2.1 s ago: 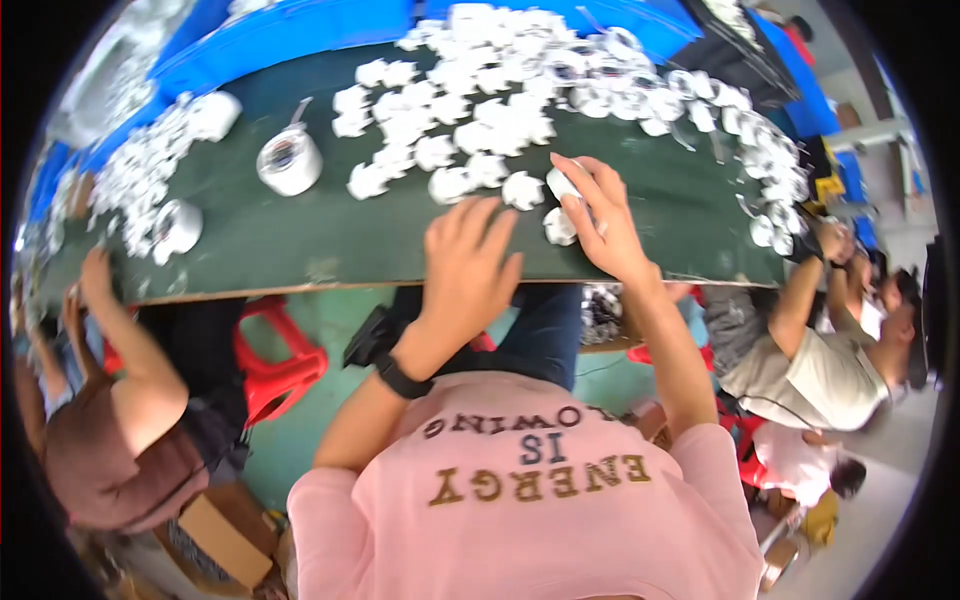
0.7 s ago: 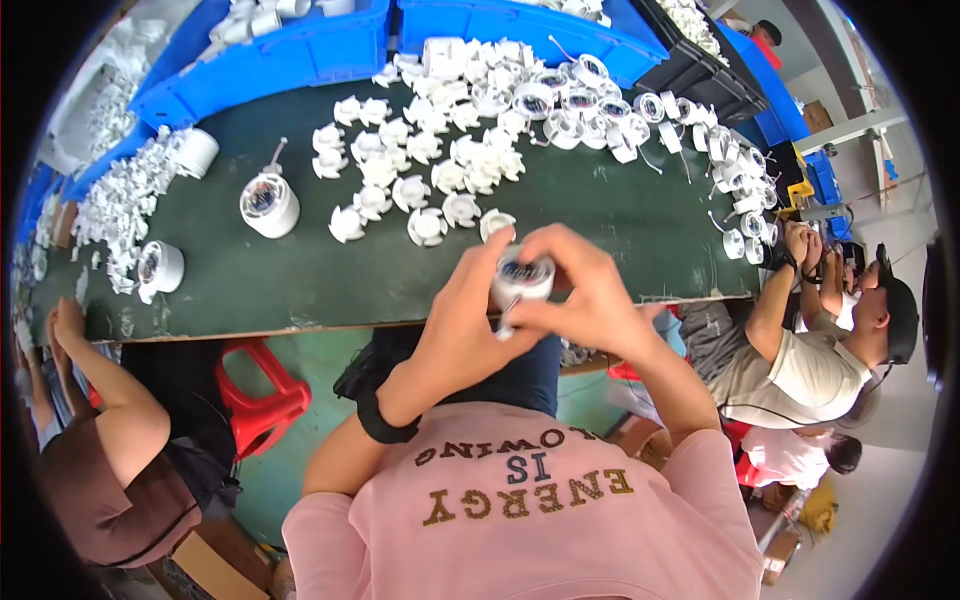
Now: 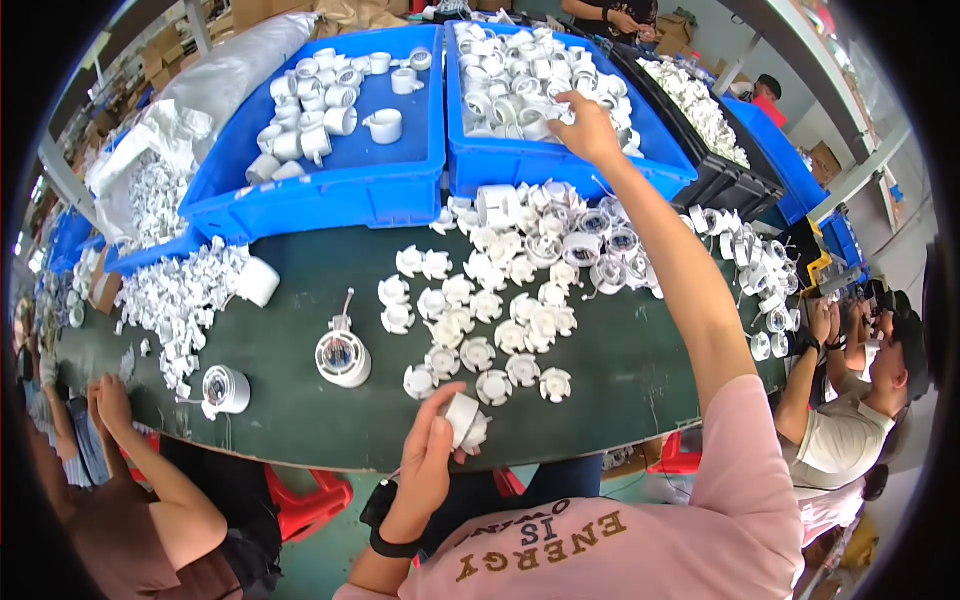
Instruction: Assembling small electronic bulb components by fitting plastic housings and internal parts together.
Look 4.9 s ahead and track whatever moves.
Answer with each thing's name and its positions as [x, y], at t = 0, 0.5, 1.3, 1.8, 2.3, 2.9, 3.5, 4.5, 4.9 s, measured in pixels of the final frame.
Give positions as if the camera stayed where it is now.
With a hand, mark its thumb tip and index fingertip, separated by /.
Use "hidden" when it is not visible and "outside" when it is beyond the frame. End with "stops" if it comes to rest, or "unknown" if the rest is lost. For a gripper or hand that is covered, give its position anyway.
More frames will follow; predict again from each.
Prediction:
white motor module with wire: [459, 415] [484, 436] [537, 466] [554, 496] [518, 458] [615, 318] [591, 329] [637, 487] [630, 511]
white fan blade: [475, 433] [504, 438] hidden hidden hidden hidden hidden hidden hidden
white plastic ring: [561, 115] [568, 178] [561, 450] [565, 477] [526, 444] [590, 312] [560, 329] hidden hidden
white outer housing with tab: [384, 126] [384, 126] [384, 126] [384, 126] [384, 126] [384, 126] [377, 154] [570, 480] [575, 503]
left hand: [440, 416]/[461, 389] [469, 422]/[494, 403] [507, 422]/[531, 417] [517, 461]/[533, 437] [499, 426]/[510, 415] [436, 140]/[423, 124] [391, 148]/[374, 116] [571, 505]/[548, 419] [575, 532]/[575, 459]
right hand: [551, 125]/[560, 98] [585, 150]/[545, 152] [558, 477]/[562, 437] [567, 504]/[562, 434] [517, 480]/[528, 402] [582, 340]/[602, 290] [565, 363]/[574, 307] [598, 511]/[608, 430] [585, 535]/[608, 456]

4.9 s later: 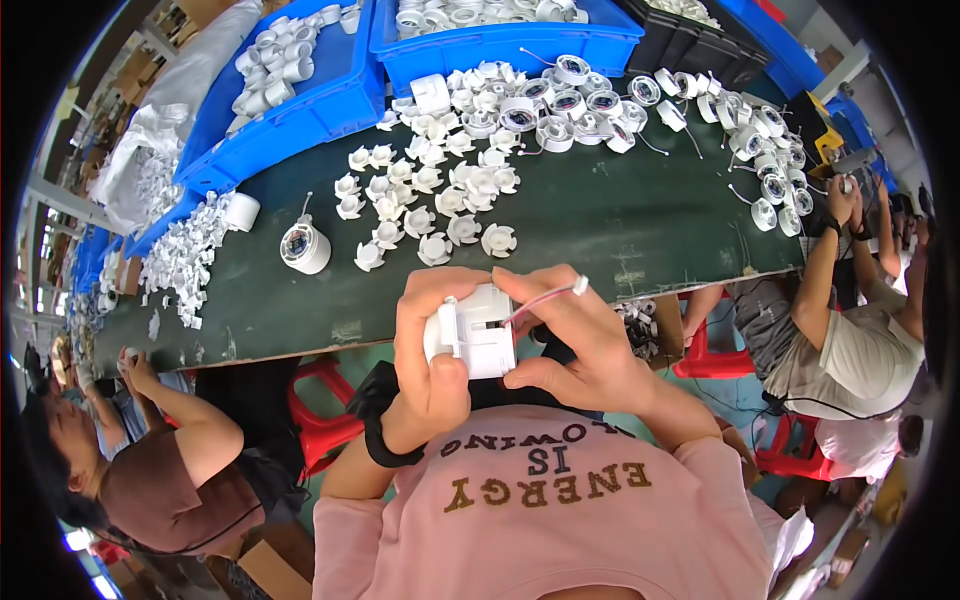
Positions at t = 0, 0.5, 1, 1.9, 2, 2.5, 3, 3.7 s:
white motor module with wire: [502, 330] [472, 285] [348, 275] [275, 248] stops
white outer housing with tab: [462, 333] [463, 279] [351, 281] [285, 253] stops
white motor module with wire: hidden hidden hidden [659, 186] [659, 186] [673, 201] [599, 182] [621, 186]
group of white fan blades: hidden hidden hidden [451, 227] [451, 227] [510, 213] [518, 216] [520, 212]
left hand: [448, 360]/[463, 285] [465, 284]/[451, 251] [340, 261]/[333, 252] [267, 264]/[242, 258] [351, 267]/[324, 237] [550, 245]/[518, 190] [577, 251]/[572, 213] [570, 218]/[562, 196]
right hand: [501, 388]/[499, 278] [607, 267]/[625, 206] [756, 150]/[761, 145] [674, 145]/[685, 129] [664, 191]/[672, 159] [659, 205]/[667, 174] [607, 189]/[605, 165] [629, 196]/[625, 167]

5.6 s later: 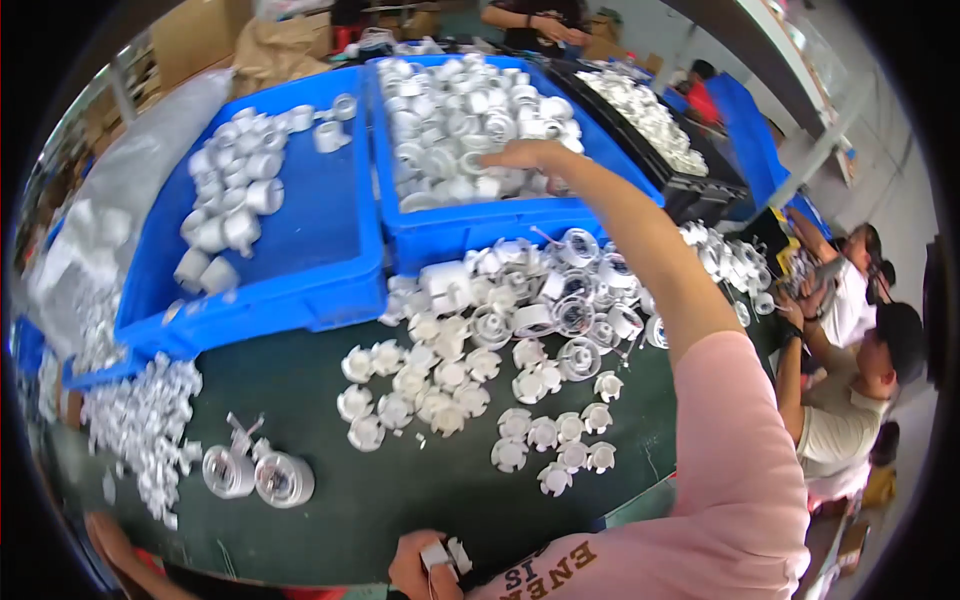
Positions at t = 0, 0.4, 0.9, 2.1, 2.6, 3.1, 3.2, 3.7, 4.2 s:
white motor module with wire: [437, 559] hidden hidden [445, 558] [443, 544] [507, 529] [513, 535] [545, 567] [547, 574]
white fan blade: [458, 556] hidden hidden [465, 553] [464, 540] [530, 524] [540, 532] [576, 565] [575, 569]
handful of white plastic rings: [480, 162] [480, 180] [465, 181] [520, 116] [490, 311] [466, 326] stops
white plastic ring: hidden hidden hidden hidden hidden [516, 334] [532, 408] [589, 513] [592, 557]
left hand: [437, 561]/[440, 537] [440, 561]/[438, 535] [447, 559]/[438, 532] [453, 561]/[441, 529] [424, 538]/[441, 512] [492, 520]/[499, 479] [500, 529]/[497, 476] [543, 567]/[541, 527] [540, 591]/[545, 533]
right hand: [482, 160]/[503, 155] [471, 184]/[486, 166] [452, 181]/[448, 157] [518, 107]/[494, 83] [506, 305]/[448, 271] [538, 316]/[486, 263] [531, 390]/[494, 335] [592, 536]/[585, 478] [598, 574]/[587, 528]

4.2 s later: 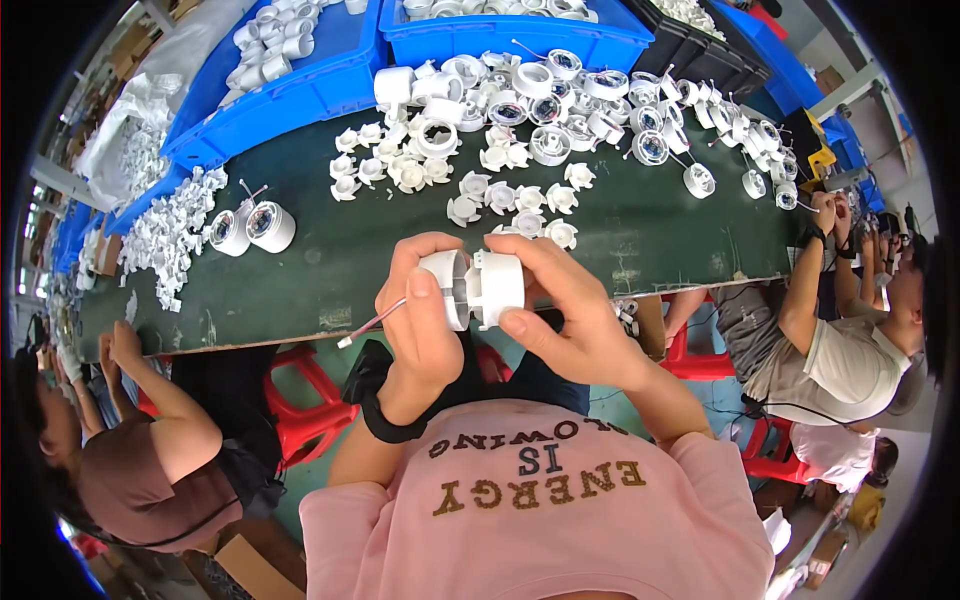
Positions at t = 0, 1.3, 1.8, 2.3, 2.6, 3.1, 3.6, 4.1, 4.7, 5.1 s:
white motor module with wire: [444, 289] [475, 375] [429, 257] [485, 216] [582, 198] [581, 224] [516, 276] [504, 311] [318, 243] [282, 230]
white plastic ring: [501, 288] [513, 371] [430, 228] [484, 202] [557, 193] [556, 222] hidden hidden hidden hidden
white outer housing with tab: [393, 85] [393, 85] [393, 85] [393, 85] [400, 79] [393, 71] [461, 276] [467, 311] [316, 247] [290, 235]
white motor module with wire: [549, 144] [549, 144] [549, 144] [549, 144] [549, 144] [549, 144] [549, 144] [549, 144] [587, 153] [612, 160]
left hand: [414, 272]/[454, 245] [471, 370]/[476, 308] [401, 216]/[452, 208] [453, 201]/[513, 205] [376, 112]/[394, 72] [388, 87]/[402, 40] [445, 268]/[452, 224] [458, 321]/[464, 254] [331, 227]/[319, 230] [268, 220]/[243, 225]
right hand: [507, 317]/[497, 245] [496, 402]/[506, 313] [489, 261]/[487, 184] [503, 229]/[505, 177] [605, 193]/[570, 176] [589, 221]/[562, 201] [509, 315]/[513, 233] [489, 358]/[504, 275] [567, 157]/[528, 136] [603, 176]/[617, 159]

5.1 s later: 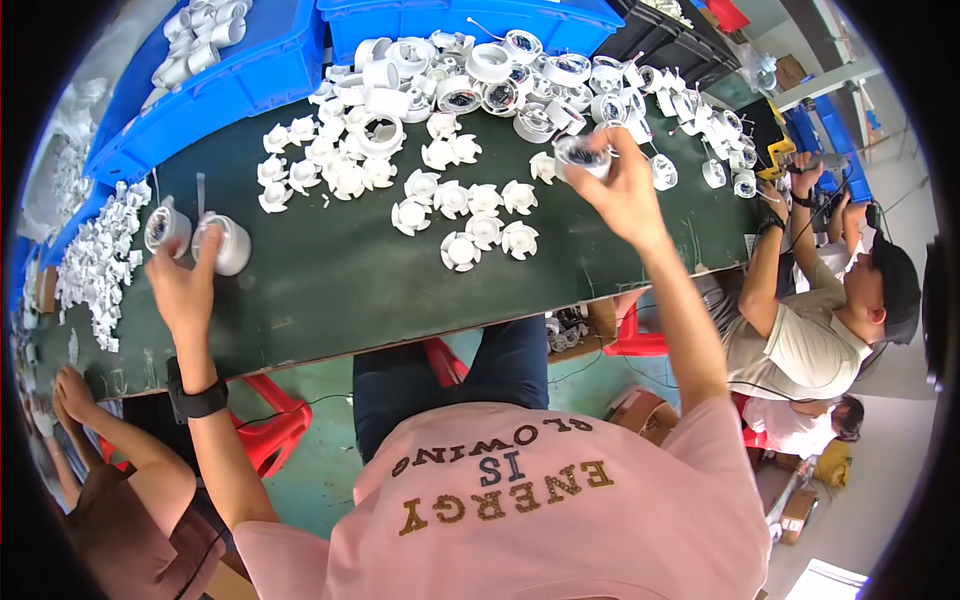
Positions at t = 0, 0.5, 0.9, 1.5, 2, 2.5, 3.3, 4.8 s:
white motor module with wire: [582, 156] [560, 154] [554, 151] [323, 278] [360, 271] [420, 286] [434, 309] [541, 166]
white fan blade: [543, 167] [543, 167] [474, 204] [364, 274] [403, 254] hidden hidden hidden
white plastic ring: hidden hidden hidden hidden [429, 168] [458, 285] [474, 300] [519, 157]
left hand: [202, 233]/[177, 240] [354, 298]/[343, 280] [379, 296]/[370, 276] [355, 286]/[337, 249] [319, 229]/[384, 236] [391, 242]/[427, 248] [406, 281]/[442, 260] [221, 59]/[214, 32]
right hand: [571, 173]/[588, 155] [571, 164]/[569, 135] [560, 168]/[563, 131] [394, 189]/[374, 125] [443, 127]/[410, 128] [472, 327]/[436, 249] [472, 334]/[473, 261] [514, 193]/[545, 138]

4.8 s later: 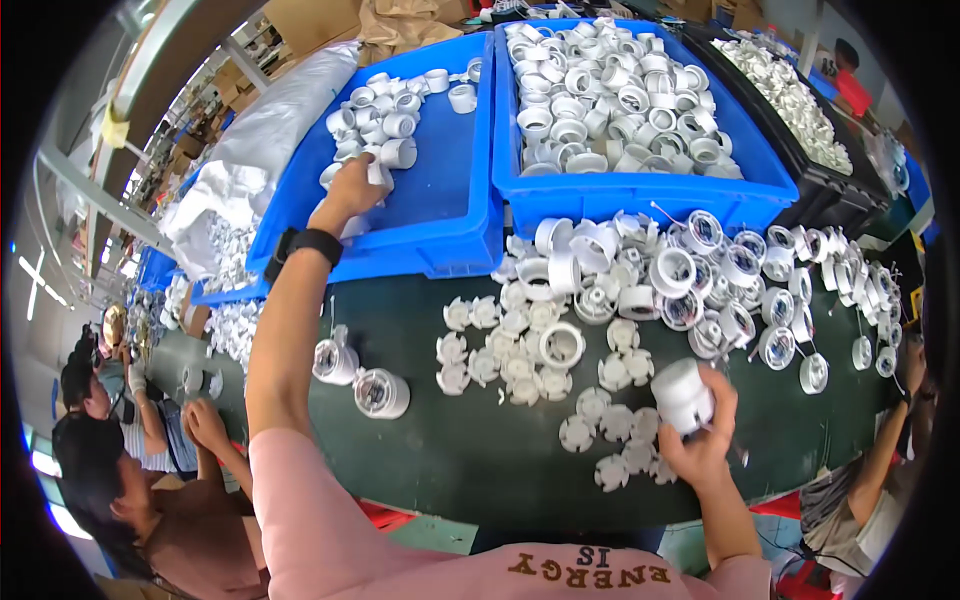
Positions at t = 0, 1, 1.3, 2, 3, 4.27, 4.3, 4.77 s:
white motor module with wire: [691, 412] [649, 532] [629, 570] [502, 482] [365, 352] stops
white outer housing with tab: [375, 177] [600, 533] [598, 568] [502, 488] [375, 356] stops
white motor module with wire: [813, 374] [813, 374] [813, 374] [813, 374] [809, 373] [648, 434] [628, 452] [549, 479]
left hand: [383, 190]/[372, 155] [586, 514]/[601, 461] [560, 529]/[599, 495] [499, 470]/[498, 452] [352, 428]/[334, 406] [585, 488]/[568, 441] [606, 494]/[587, 438] [542, 444]/[557, 432]
right hand: [664, 418]/[703, 370] [635, 548]/[653, 464] [604, 589]/[647, 529] [752, 422]/[764, 387] [800, 367]/[816, 362] [644, 453]/[664, 393] [629, 467]/[646, 406] [667, 274]/[679, 249]

